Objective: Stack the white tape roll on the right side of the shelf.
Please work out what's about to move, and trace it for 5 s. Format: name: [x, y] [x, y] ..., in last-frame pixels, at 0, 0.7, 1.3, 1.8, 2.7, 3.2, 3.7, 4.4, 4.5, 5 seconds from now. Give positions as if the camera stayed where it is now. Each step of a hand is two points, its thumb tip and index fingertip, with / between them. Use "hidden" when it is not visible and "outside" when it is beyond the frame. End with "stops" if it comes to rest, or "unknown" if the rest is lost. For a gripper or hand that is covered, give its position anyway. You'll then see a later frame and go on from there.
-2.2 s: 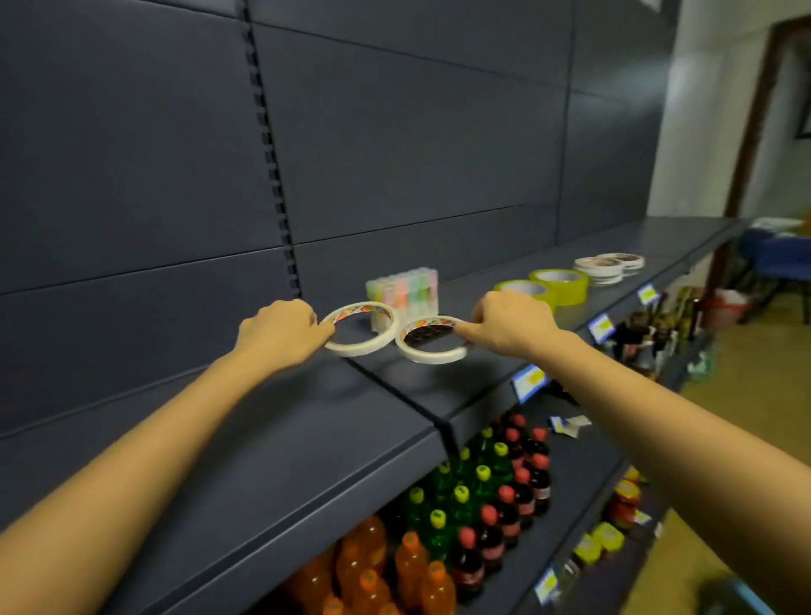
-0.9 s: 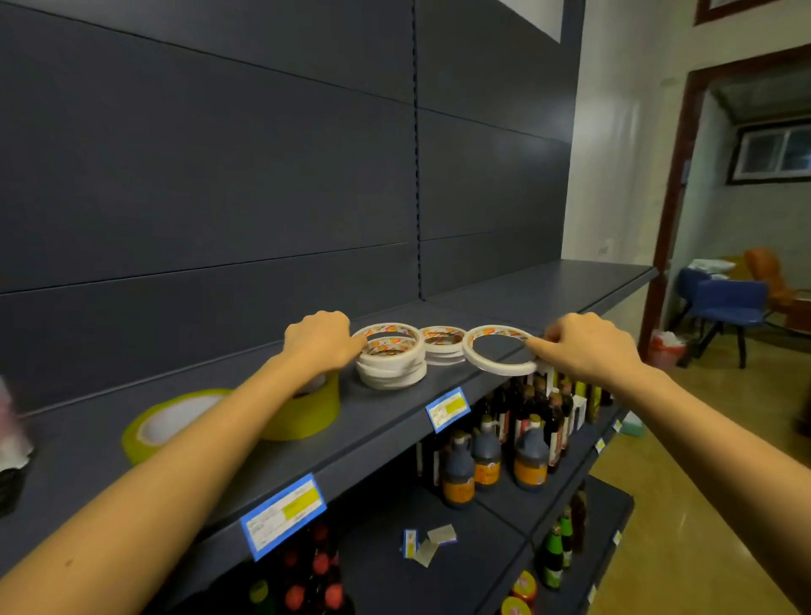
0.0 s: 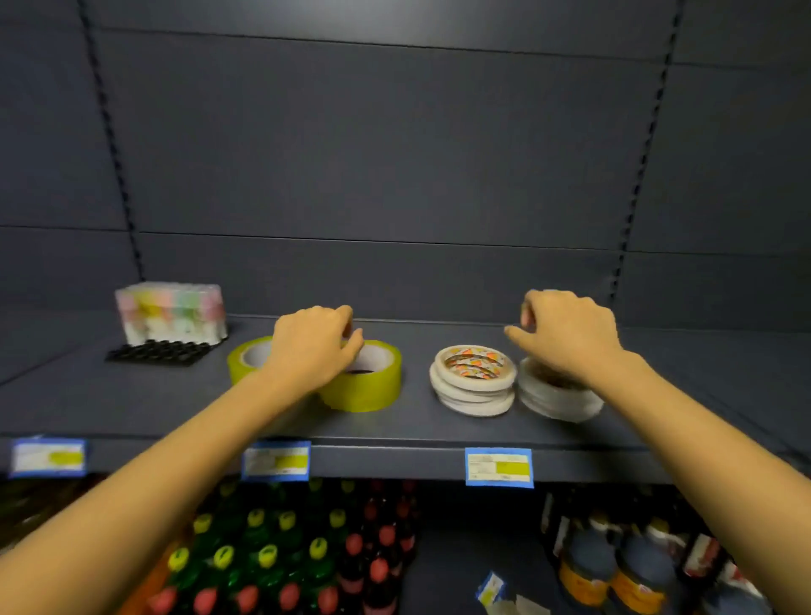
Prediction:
white tape roll: hidden outside outside outside outside outside outside outside outside [107, 353]
pink tube: hidden hidden hidden outside outside outside outside outside outside [63, 308]
left hand: [361, 321]/[343, 322] outside outside outside outside outside outside outside outside [108, 300]/[110, 295]
right hand: [505, 318]/[526, 319] outside outside outside outside outside outside [27, 392]/[43, 433] [56, 393]/[56, 438] [163, 338]/[170, 369]

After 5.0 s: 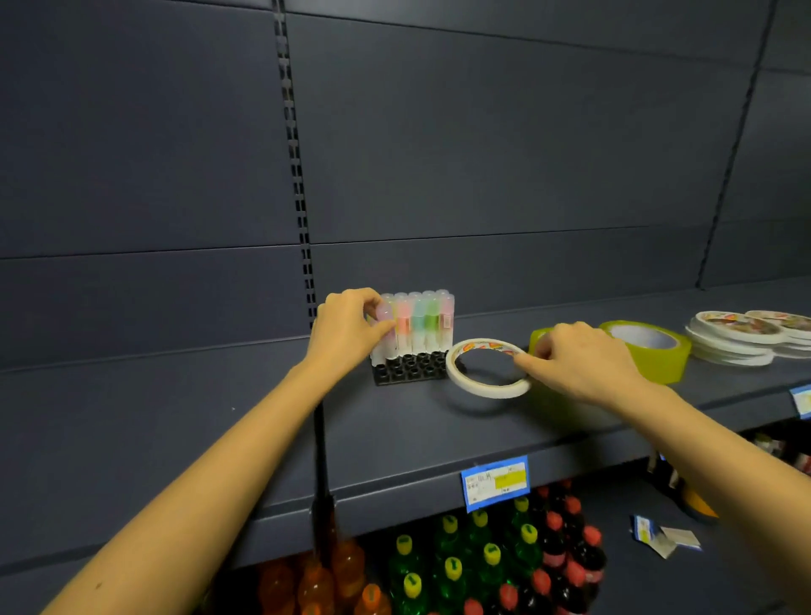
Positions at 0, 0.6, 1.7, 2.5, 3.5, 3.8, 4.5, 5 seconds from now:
white tape roll: [489, 368] [488, 321] [706, 300] [741, 320] stops
pink tube: [385, 332] [407, 337] [469, 325] hidden hidden hidden hidden hidden
left hand: [391, 319]/[385, 313] [411, 298]/[393, 300] [558, 286]/[534, 288] [471, 356]/[444, 367] outside outside outside outside
right hand: [508, 346]/[548, 373] [503, 305]/[530, 325] [712, 283]/[735, 301] [603, 299]/[610, 299] outside outside outside [22, 433]/[88, 447]

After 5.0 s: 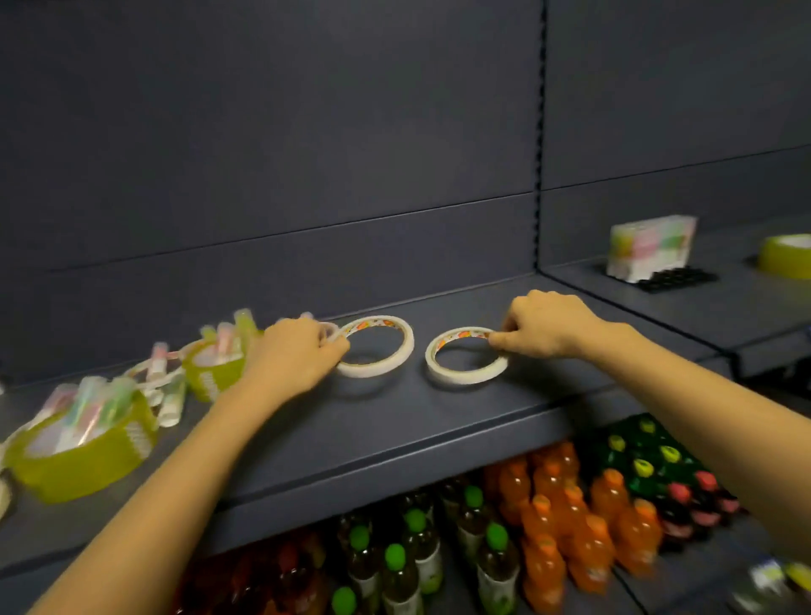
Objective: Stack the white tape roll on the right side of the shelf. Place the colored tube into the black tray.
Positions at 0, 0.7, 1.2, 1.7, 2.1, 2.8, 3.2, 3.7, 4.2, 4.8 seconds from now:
white tape roll: [373, 346] [809, 306] outside outside outside outside stops
white tape roll: [466, 355] outside outside outside outside outside stops
left hand: [347, 329]/[321, 362] [767, 288]/[746, 311] outside outside outside outside outside outside [636, 452]/[605, 479] [292, 408]/[272, 423]
right hand: [476, 332]/[506, 342] outside outside outside outside outside outside outside [595, 382]/[567, 382] [307, 326]/[300, 322]

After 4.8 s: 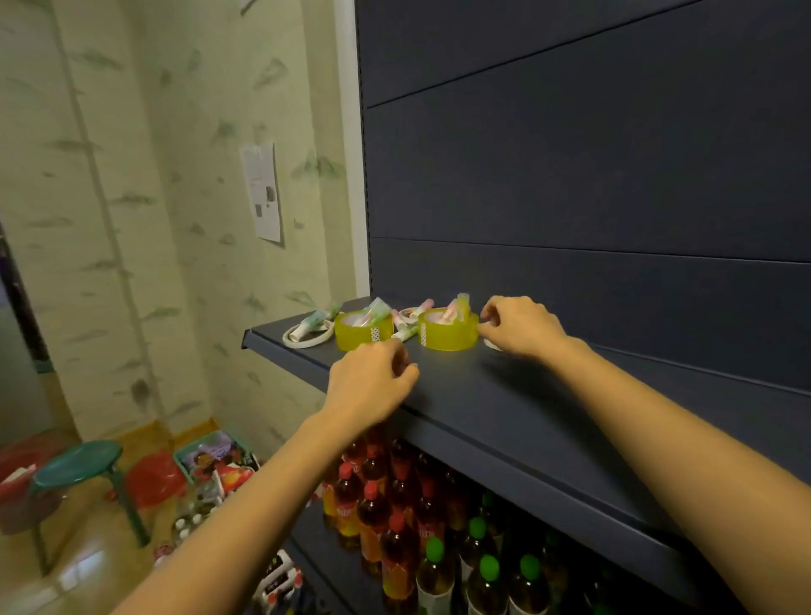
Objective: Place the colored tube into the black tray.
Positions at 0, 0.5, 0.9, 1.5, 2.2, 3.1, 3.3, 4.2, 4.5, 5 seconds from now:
yellow tube: [463, 307] [466, 306] [493, 296] [573, 325] outside outside outside outside hidden hidden
pink tube: [450, 311] [450, 311] [447, 314] [473, 278] outside outside outside outside hidden hidden
left hand: [416, 356]/[406, 359] [412, 290]/[411, 293] [459, 299]/[453, 302] [485, 253]/[482, 257] outside outside outside outside outside [545, 441]/[504, 398]
right hand: [478, 318]/[482, 315] [443, 295]/[465, 295] [481, 275]/[494, 270] [554, 302]/[583, 289] unknown

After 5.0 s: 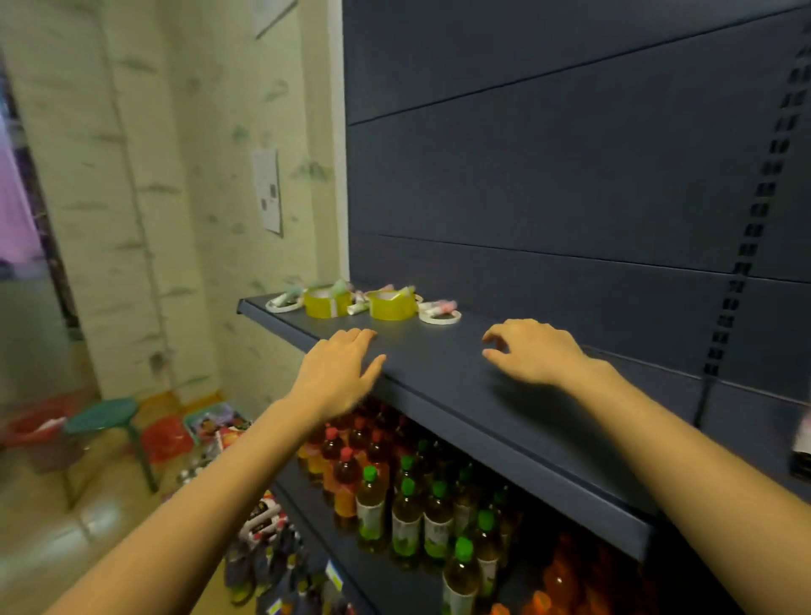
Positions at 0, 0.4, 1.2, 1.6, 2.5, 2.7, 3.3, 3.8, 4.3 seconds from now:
green tube: hidden hidden [345, 295] [349, 274] [396, 304] [422, 329] [685, 505] outside outside
light blue tube: hidden hidden [333, 289] [333, 290] [365, 274] [395, 301] [556, 405] [796, 430] outside
left hand: [386, 350]/[376, 330] [294, 331]/[291, 327] [301, 281]/[304, 281] [340, 274]/[343, 279] [369, 257]/[371, 261] [398, 281]/[400, 285] [560, 377]/[560, 373] outside/[799, 393] outside
right hand: [481, 342]/[479, 331] [379, 318]/[385, 316] [336, 283]/[351, 290] [346, 254]/[358, 260] [395, 283]/[403, 287] [422, 307]/[429, 309] [695, 468]/[740, 472] outside outside

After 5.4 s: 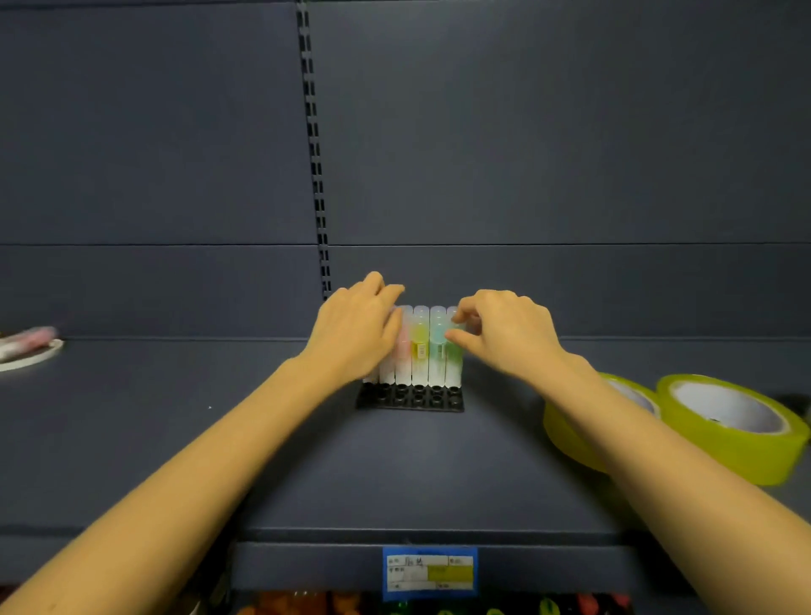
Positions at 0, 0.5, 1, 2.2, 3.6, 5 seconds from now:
pink tube: outside outside outside outside outside [342, 359]
yellow tube: outside outside outside outside [9, 369] [371, 360]
left hand: [399, 300]/[403, 276] [181, 355]/[173, 348] outside outside outside [350, 350]/[343, 331]
right hand: [443, 320]/[451, 310] [281, 328]/[286, 318] outside outside [5, 348]/[27, 329] [371, 347]/[380, 333]

